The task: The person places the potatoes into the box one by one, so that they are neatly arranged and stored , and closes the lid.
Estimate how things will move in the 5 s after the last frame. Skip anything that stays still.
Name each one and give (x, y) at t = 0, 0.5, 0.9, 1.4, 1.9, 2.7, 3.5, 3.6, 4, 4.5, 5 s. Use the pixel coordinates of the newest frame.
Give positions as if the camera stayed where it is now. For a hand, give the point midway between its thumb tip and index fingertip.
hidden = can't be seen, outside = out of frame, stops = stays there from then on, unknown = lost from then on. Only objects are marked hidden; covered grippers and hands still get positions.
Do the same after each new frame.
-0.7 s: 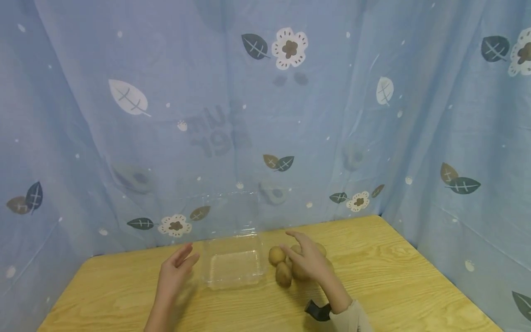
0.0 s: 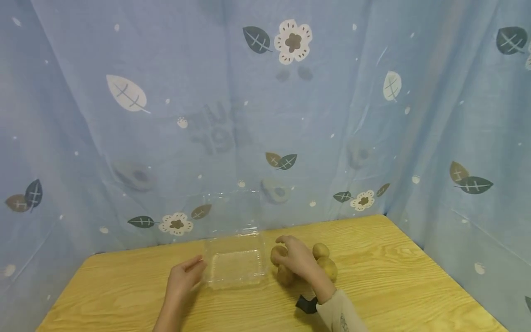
round yellow potato: (278, 255) (275, 253) (275, 254) (276, 239) (247, 249) (221, 259) (215, 258) (215, 257) (217, 255) stops
right hand: (277, 250) (274, 252) (274, 258) (273, 243) (244, 254) (219, 263) (215, 260) (216, 260) (216, 259) (225, 255) (260, 249)

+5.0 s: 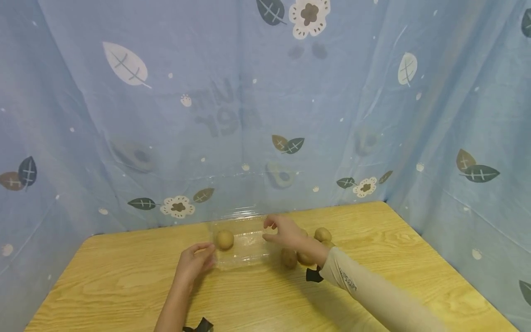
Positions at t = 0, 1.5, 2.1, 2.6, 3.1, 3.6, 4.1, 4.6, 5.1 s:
small brown potato: (302, 233) (299, 226) (272, 220) (241, 229) (240, 236) stops
right hand: (265, 235) (294, 232) (269, 222) (239, 232) (239, 240) (235, 238) (234, 239) (251, 231) (282, 224)

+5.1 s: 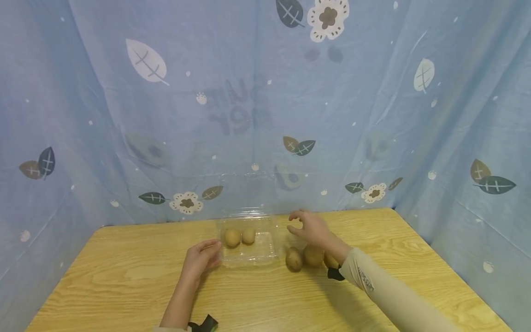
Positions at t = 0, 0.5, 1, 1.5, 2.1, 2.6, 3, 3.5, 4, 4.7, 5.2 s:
small oval potato: (329, 239) (329, 239) (328, 237) (326, 238) (325, 237) (325, 236) (324, 228) (299, 219) (264, 217) (258, 231) (259, 233)
right hand: (290, 226) (322, 229) (326, 236) (325, 236) (324, 237) (323, 237) (323, 228) (296, 221) (261, 220) (255, 233) (257, 236)

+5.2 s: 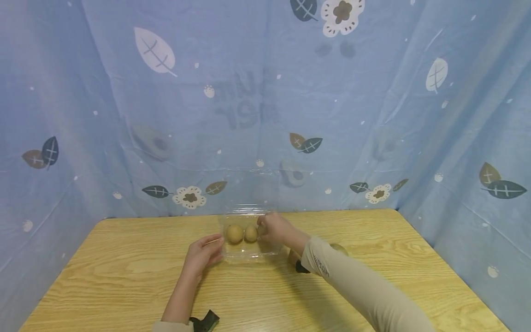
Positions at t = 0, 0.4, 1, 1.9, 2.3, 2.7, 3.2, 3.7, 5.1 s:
oblong brown potato: (295, 258) (295, 258) (295, 258) (295, 258) (295, 258) (296, 258) (292, 258) (299, 246) (236, 240)
right hand: (261, 233) (260, 232) (267, 225) (305, 236) (299, 252) (296, 262) (291, 264) (297, 250) (234, 244)

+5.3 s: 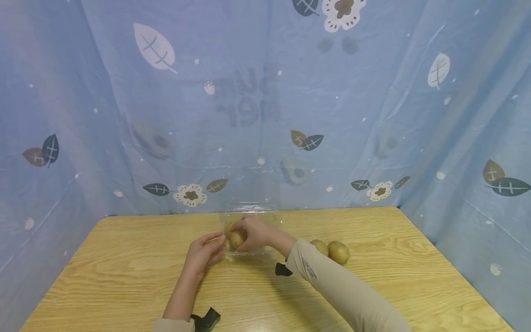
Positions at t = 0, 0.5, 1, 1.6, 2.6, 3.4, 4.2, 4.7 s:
large round potato: (318, 248) (318, 248) (318, 248) (318, 248) (318, 248) (318, 253) (315, 254) (309, 240)
right hand: (234, 243) (232, 244) (231, 244) (241, 237) (309, 241) (315, 252) (313, 257) (307, 243)

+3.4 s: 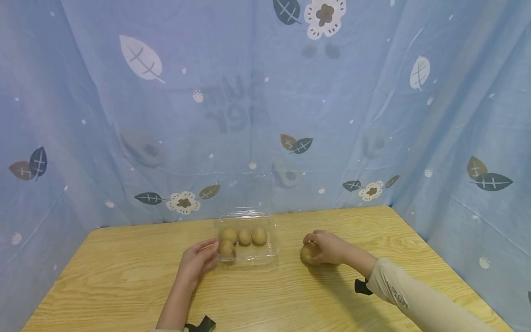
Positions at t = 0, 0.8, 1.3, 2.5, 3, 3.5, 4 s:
large round potato: (309, 255) (307, 255) (301, 241) (246, 243) (243, 247) (244, 246) (247, 247)
right hand: (309, 254) (307, 259) (300, 245) (244, 247) (240, 249) (239, 246) (248, 241)

